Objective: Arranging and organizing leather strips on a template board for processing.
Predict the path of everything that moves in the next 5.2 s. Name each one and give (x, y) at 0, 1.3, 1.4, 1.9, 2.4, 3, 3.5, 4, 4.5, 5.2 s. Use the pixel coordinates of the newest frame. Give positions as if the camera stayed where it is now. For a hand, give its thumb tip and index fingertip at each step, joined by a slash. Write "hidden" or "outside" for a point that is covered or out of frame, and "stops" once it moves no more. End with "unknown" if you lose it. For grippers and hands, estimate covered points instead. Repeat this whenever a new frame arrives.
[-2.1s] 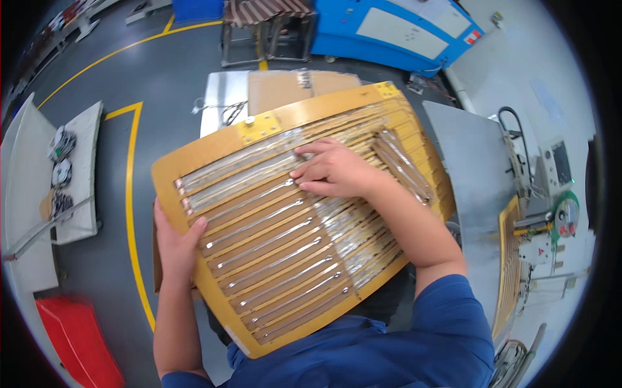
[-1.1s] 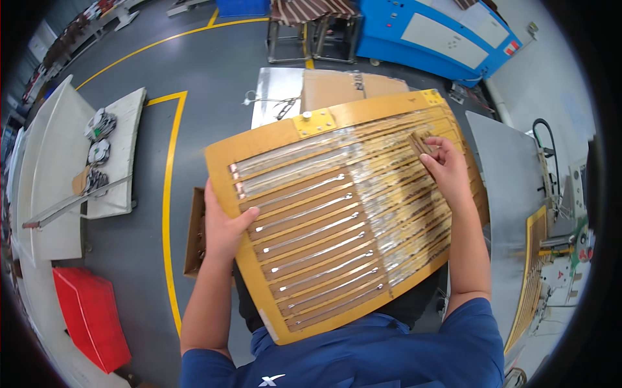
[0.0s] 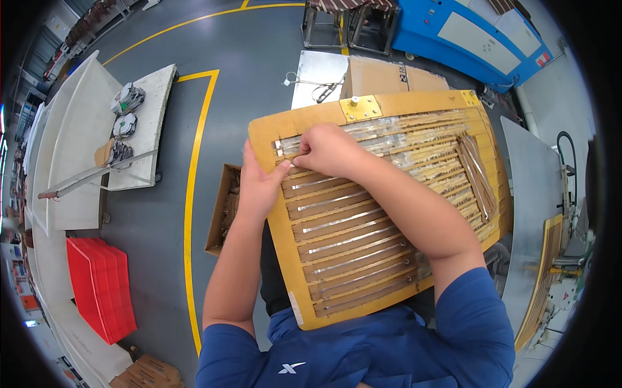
brown zipper strip: (316, 167) (335, 153) (334, 152) (325, 161) (321, 162) (339, 156) stops
left hand: (288, 162)/(260, 136) (285, 165)/(261, 137) (284, 165)/(261, 137) (285, 166)/(260, 136) (282, 166)/(256, 138) (285, 166)/(256, 138) (353, 172)/(363, 155) (346, 182)/(362, 154) (269, 192)/(284, 160) (348, 165)/(364, 147)
right hand: (298, 164)/(308, 158) (362, 151)/(376, 146) (362, 151)/(374, 147) (344, 178)/(334, 164) (330, 177)/(321, 169) (392, 159)/(388, 154) (413, 167)/(413, 164) (406, 168)/(409, 165) (404, 162)/(409, 163) (402, 158)/(406, 163)

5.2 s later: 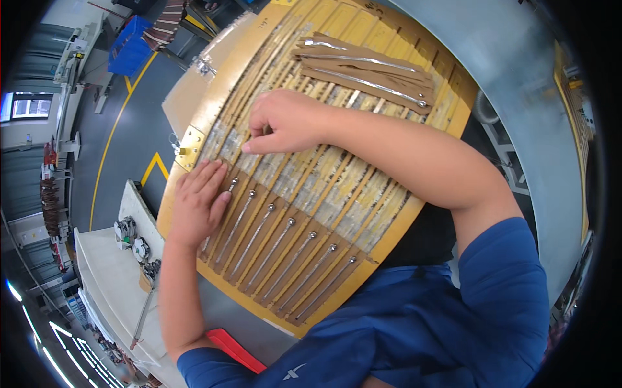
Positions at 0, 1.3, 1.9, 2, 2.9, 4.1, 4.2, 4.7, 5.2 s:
brown zipper strip: hidden hidden hidden hidden hidden (227, 175) (217, 200) (220, 197) (211, 200)
brown zipper strip: hidden hidden hidden hidden hidden (242, 171) (237, 193) (253, 219) (274, 248)
left hand: (225, 194)/(224, 167) (307, 304)/(296, 277) (213, 240)/(202, 217) (206, 251)/(197, 230) (222, 267)/(212, 247) (181, 216)/(169, 211) (175, 215)/(172, 209) (193, 215)/(181, 211) (192, 215)/(181, 214)
right hand: (250, 151)/(270, 139) (267, 140)/(280, 128) (271, 130)/(281, 122) (270, 131)/(280, 123) (274, 126)/(285, 115) (214, 179)/(218, 167) (201, 210)/(202, 197) (190, 184)/(198, 172) (207, 205)/(207, 192)

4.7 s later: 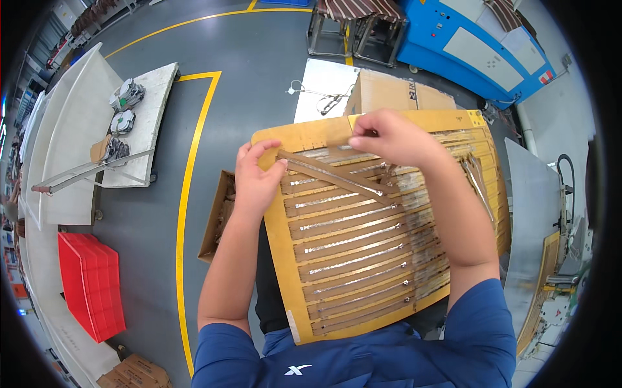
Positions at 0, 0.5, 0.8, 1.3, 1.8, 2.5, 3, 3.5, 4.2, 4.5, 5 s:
brown zipper strip: (333, 176) (320, 170) (320, 166) (319, 158) (321, 158) (329, 154) stops
brown zipper strip: (371, 221) (379, 256) stops
left hand: (287, 162)/(276, 147) (281, 160)/(266, 148) (280, 154)/(266, 143) (279, 158)/(266, 144) (283, 159)/(267, 146) (281, 157)/(262, 145) (280, 156)/(259, 145) (274, 157)/(256, 146) (278, 157)/(259, 147) stops
right hand: (350, 146)/(359, 145) (319, 171)/(329, 161) (315, 167)/(320, 160) (318, 160)/(330, 156) (316, 160)/(329, 156) (362, 145)/(378, 151) (364, 142)/(377, 145) (361, 150)/(375, 149) (362, 148)/(378, 147) (359, 155)/(363, 137) (383, 165)/(377, 154)

